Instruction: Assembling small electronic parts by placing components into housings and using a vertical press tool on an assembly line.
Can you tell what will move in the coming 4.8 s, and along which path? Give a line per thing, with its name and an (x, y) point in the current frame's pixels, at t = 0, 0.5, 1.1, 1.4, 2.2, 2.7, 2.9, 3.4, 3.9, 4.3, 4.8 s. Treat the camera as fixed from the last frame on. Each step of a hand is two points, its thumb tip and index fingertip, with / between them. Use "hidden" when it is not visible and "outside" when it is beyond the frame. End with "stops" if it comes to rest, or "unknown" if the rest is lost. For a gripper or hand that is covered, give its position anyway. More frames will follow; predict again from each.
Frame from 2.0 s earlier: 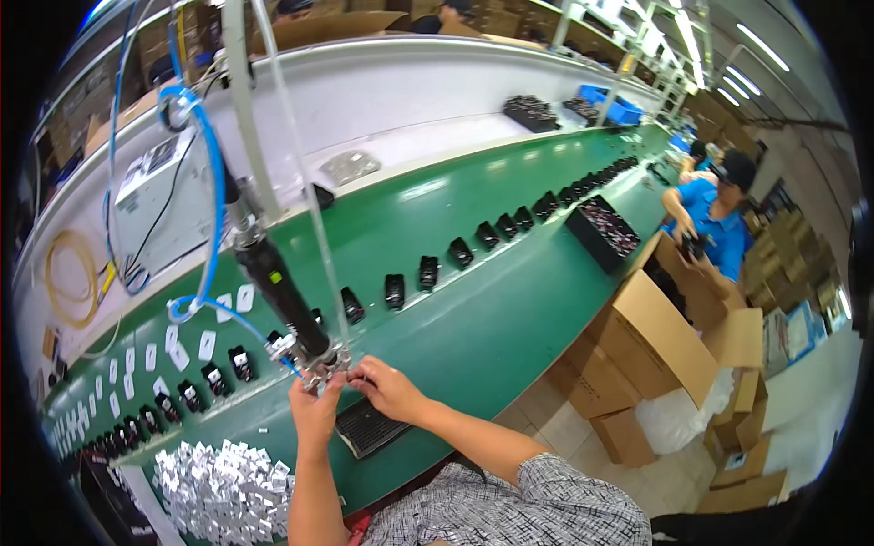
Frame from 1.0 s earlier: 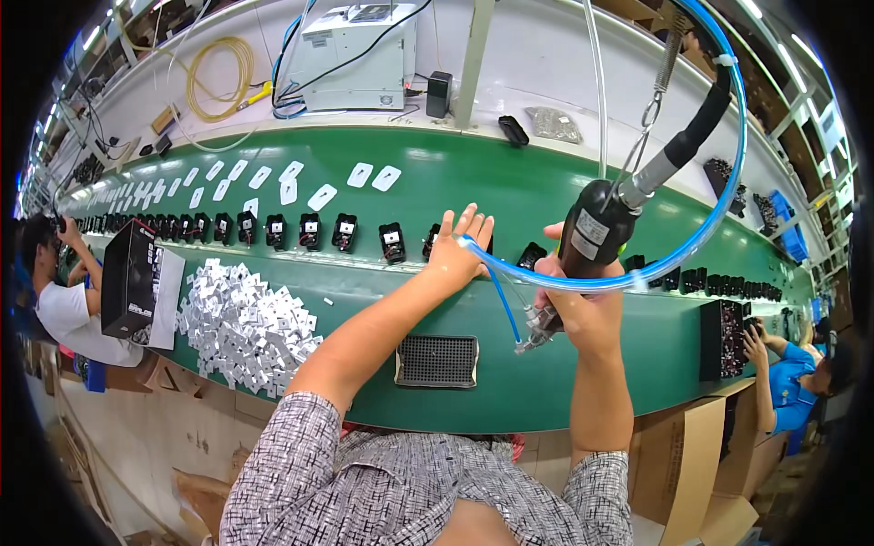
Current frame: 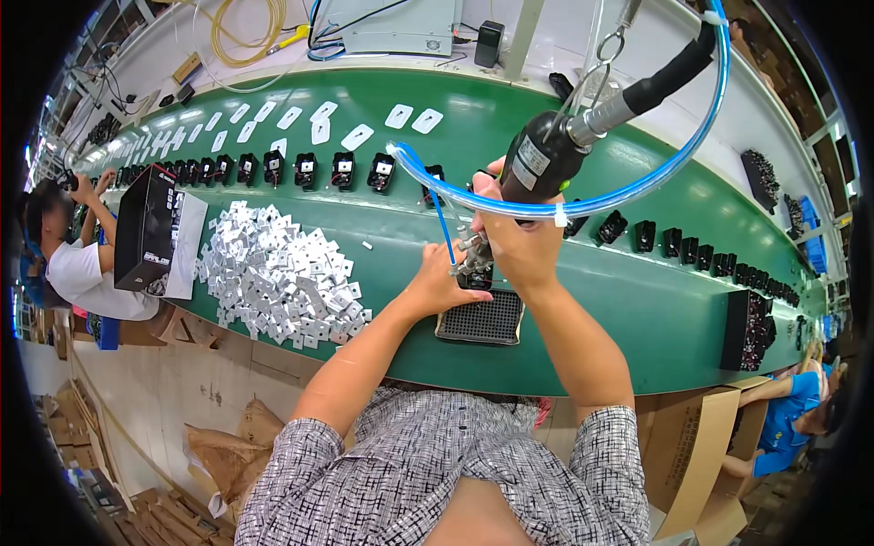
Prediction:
black powered screwdriver with blue hose: (533, 175) (528, 184) (564, 175) (552, 191) (592, 177) (586, 181) (587, 181) (587, 180) (570, 186) (553, 195) (571, 171)
left hand: (488, 298)/(480, 246) (485, 300)/(478, 251) (489, 299)/(484, 250) (488, 299)/(481, 251) (487, 297)/(486, 257) (473, 297)/(469, 288) (473, 299)/(469, 290) (477, 302)/(468, 296) (484, 306)/(475, 257) (484, 303)/(476, 249) (485, 297)/(483, 250)
right hand: (476, 191)/(490, 169) (479, 195)/(492, 176) (505, 188)/(518, 166) (500, 199)/(512, 181) (522, 195)/(532, 168) (508, 201)/(525, 172) (508, 201)/(527, 169) (509, 203)/(526, 169) (504, 198)/(518, 176) (501, 203)/(513, 187) (518, 189)/(527, 167)

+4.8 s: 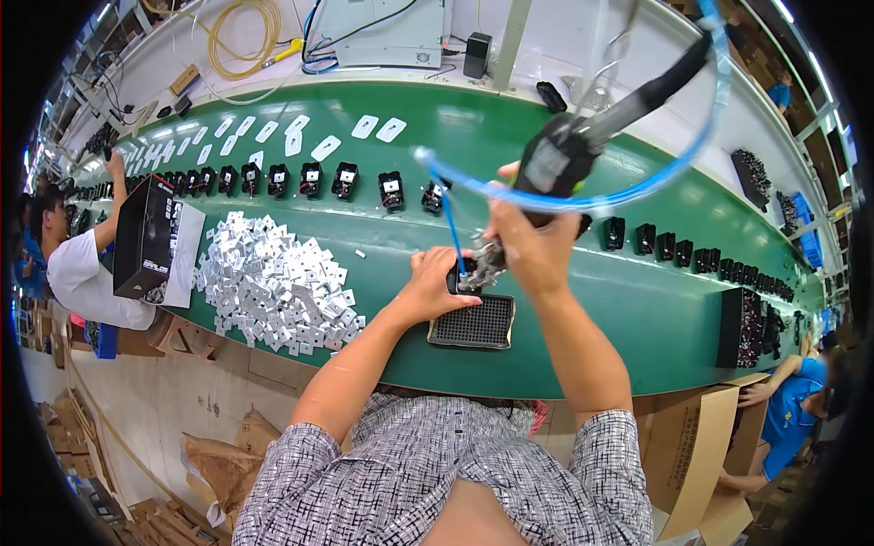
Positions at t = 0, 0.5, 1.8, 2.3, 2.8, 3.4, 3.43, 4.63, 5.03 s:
black powered screwdriver with blue hose: (546, 175) (614, 236) (529, 178) (522, 192) (549, 176) (536, 192) (536, 192) (633, 243) (558, 163)
small black plastic housing: (464, 278) (481, 204) (451, 198) stops
small black plastic housing: hidden (533, 213) (462, 278) (462, 277) (461, 277) (460, 277) (460, 277) hidden hidden
small black plastic housing: (580, 225) (580, 225) hidden hidden hidden hidden hidden (558, 220) (478, 272)
left hand: (474, 303)/(470, 256) (475, 228)/(484, 186) (482, 307)/(472, 256) (480, 305)/(470, 255) (480, 305)/(476, 256) (479, 306)/(473, 258) (479, 305)/(473, 257) (532, 238)/(552, 205) (478, 299)/(475, 249)
right hand: (496, 195)/(504, 173) (570, 241)/(581, 226) (475, 198)/(485, 176) (471, 205)/(480, 188) (488, 189)/(499, 173) (482, 207)/(493, 195) (482, 208)/(493, 195) (595, 247)/(605, 230) (499, 189)/(509, 168)

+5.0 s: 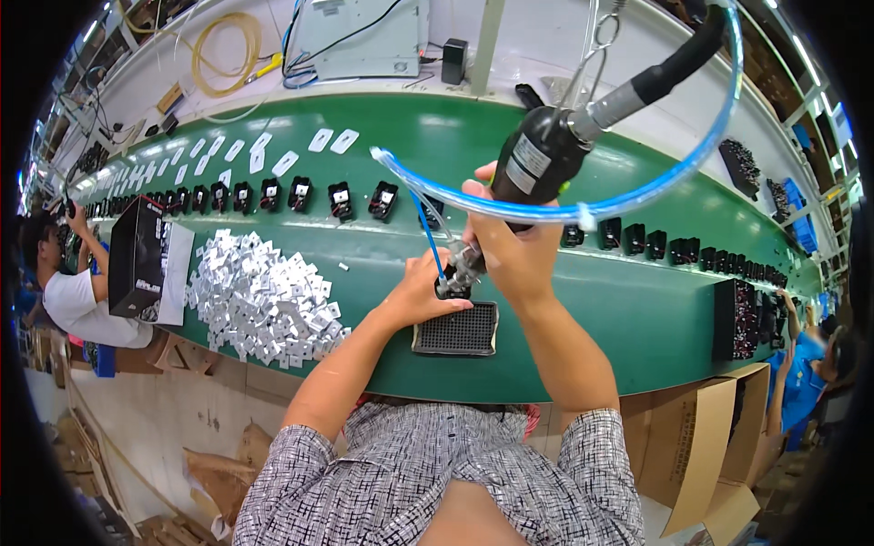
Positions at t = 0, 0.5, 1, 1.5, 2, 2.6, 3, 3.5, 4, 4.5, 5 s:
black powered screwdriver with blue hose: (530, 171) (497, 196) (529, 163) (523, 205) (516, 193) (636, 258) (628, 258) (566, 238) (507, 176) (498, 198) (538, 163)
small black plastic housing: (453, 284) (449, 288) (447, 288) (447, 289) (450, 291) (520, 218) stops
small black plastic housing: (572, 232) (572, 232) (572, 232) (572, 232) (572, 232) (572, 232) (586, 234) (542, 281) (444, 293) stops
left hand: (464, 308)/(460, 258) (465, 315)/(450, 271) (466, 314)/(460, 266) (466, 314)/(459, 268) (466, 313)/(460, 267) (515, 242)/(520, 205) (547, 244)/(554, 213) (482, 286)/(489, 243) (466, 311)/(461, 261) stops
right hand: (471, 200)/(481, 179) (449, 213)/(459, 195) (461, 193)/(473, 171) (466, 215)/(477, 205) (469, 212)/(479, 194) (594, 268)/(605, 254) (588, 273)/(602, 253) (542, 260)/(556, 242) (453, 205)/(463, 181) (447, 217)/(457, 199) (466, 191)/(475, 172)

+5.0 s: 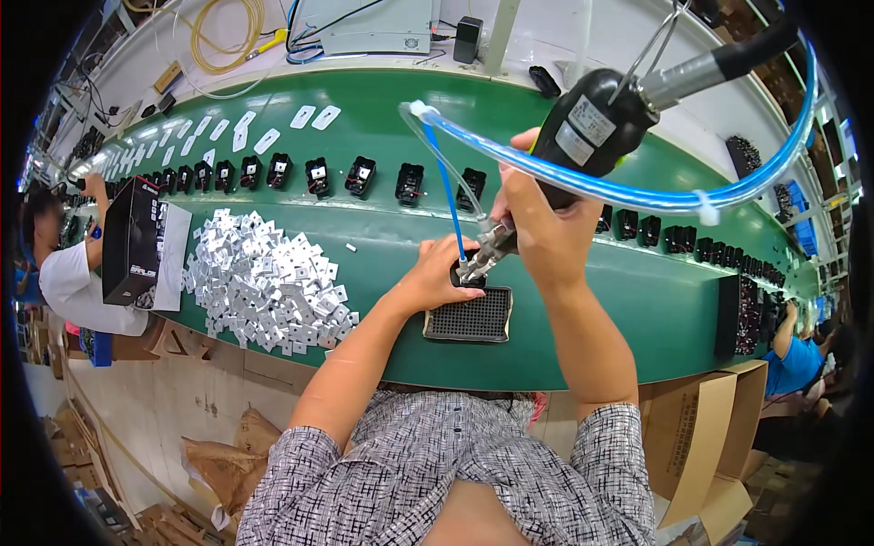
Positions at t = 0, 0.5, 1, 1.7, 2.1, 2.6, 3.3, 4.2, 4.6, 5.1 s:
black powered screwdriver with blue hose: (578, 145) (549, 182) (637, 137) (564, 254) (581, 245) (551, 217) (532, 165) (525, 172) (557, 166) (557, 184)
small black plastic housing: (467, 273) (469, 272) (473, 264) (552, 206) (549, 203) (544, 197) stops
small black plastic housing: (602, 218) (602, 218) (602, 218) (602, 218) (602, 210) (476, 267) (463, 274) stops
left hand: (477, 297)/(476, 247) (478, 297)/(474, 249) (479, 291)/(482, 244) (546, 224)/(557, 185) (566, 222)/(580, 185) (465, 274)/(464, 231) (474, 297)/(467, 249) (476, 295)/(468, 249) (475, 294)/(474, 247) (474, 293)/(475, 247)
right hand: (500, 168)/(510, 148) (492, 196)/(502, 183) (561, 172)/(570, 142) (546, 276)/(563, 241) (568, 267)/(590, 241) (534, 244)/(547, 224) (475, 187)/(487, 169) (472, 193)/(482, 177) (495, 187)/(505, 164) (495, 199)/(507, 181)

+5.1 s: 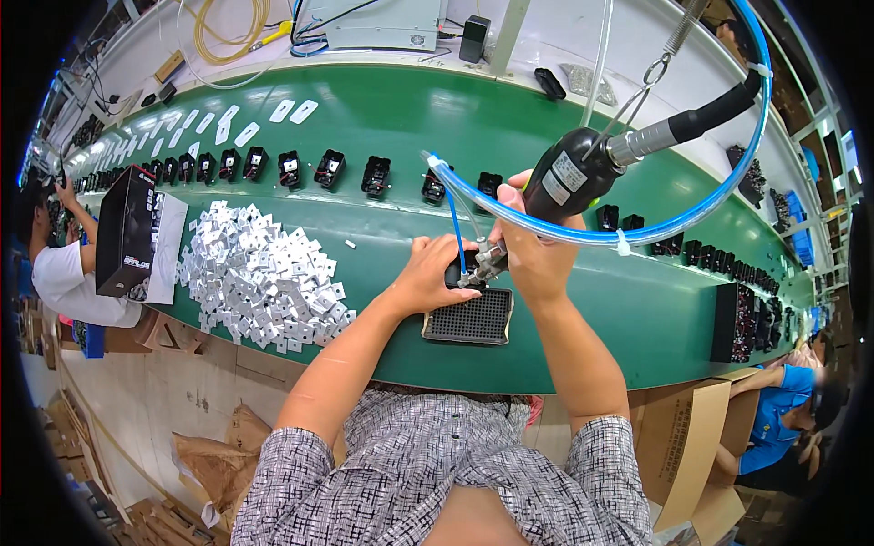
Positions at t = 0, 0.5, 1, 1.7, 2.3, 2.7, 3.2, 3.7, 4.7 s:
black powered screwdriver with blue hose: (563, 186) (554, 191) (562, 225) (597, 248) (607, 229) (545, 155) (534, 178) (529, 176) (552, 181)
small black plastic housing: (463, 272) (463, 271) hidden hidden hidden (566, 206) stops
small black plastic housing: (606, 218) (606, 218) (606, 218) (606, 218) (518, 245) (462, 270) stops
left hand: (473, 293)/(475, 247) (472, 295)/(472, 249) (500, 254)/(496, 221) (574, 234)/(587, 200) (515, 275)/(518, 231) (469, 295)/(465, 244) (472, 298)/(466, 250) stops
right hand: (500, 199)/(513, 180) (495, 200)/(508, 182) (513, 257)/(527, 226) (574, 274)/(593, 247) (568, 253)/(580, 224) (486, 186)/(498, 159) (479, 197)/(486, 175) (474, 199)/(482, 179) (492, 198)/(504, 181)

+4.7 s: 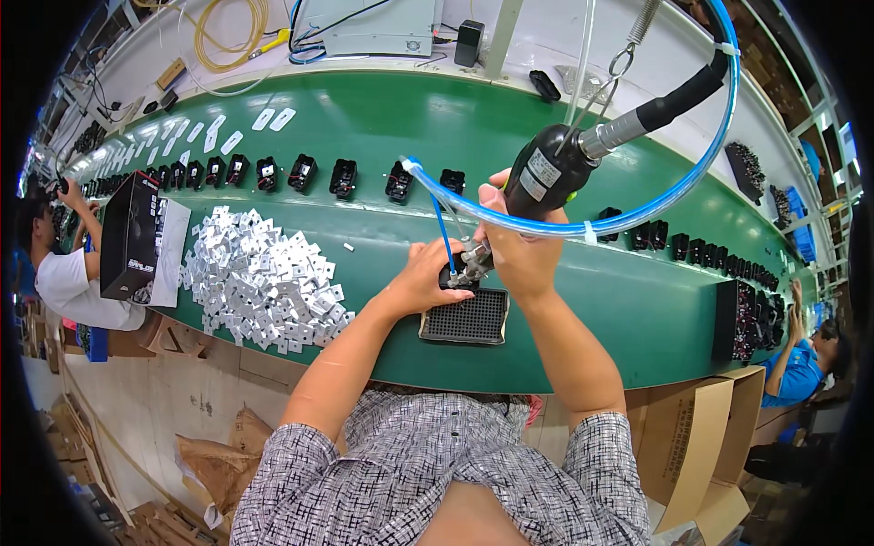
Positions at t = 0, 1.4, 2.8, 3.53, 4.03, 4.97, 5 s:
black powered screwdriver with blue hose: (541, 180) (594, 253) (513, 180) (540, 176) (535, 179) (580, 260) (583, 258)
small black plastic housing: (457, 274) hidden (570, 205) stops
small black plastic housing: (608, 224) (593, 219) (456, 275) (455, 276) (456, 276) (577, 215) (577, 213)
left hand: (467, 298)/(465, 251) (588, 235)/(604, 203) (467, 299)/(462, 252) (466, 299)/(462, 252) (466, 299)/(461, 251) (578, 237)/(585, 203) (579, 237)/(587, 204)
right hand: (482, 199)/(493, 182) (565, 275)/(587, 244) (460, 199)/(471, 179) (479, 197)/(490, 179) (476, 203)/(486, 190) (552, 284)/(571, 248) (556, 283)/(576, 248)

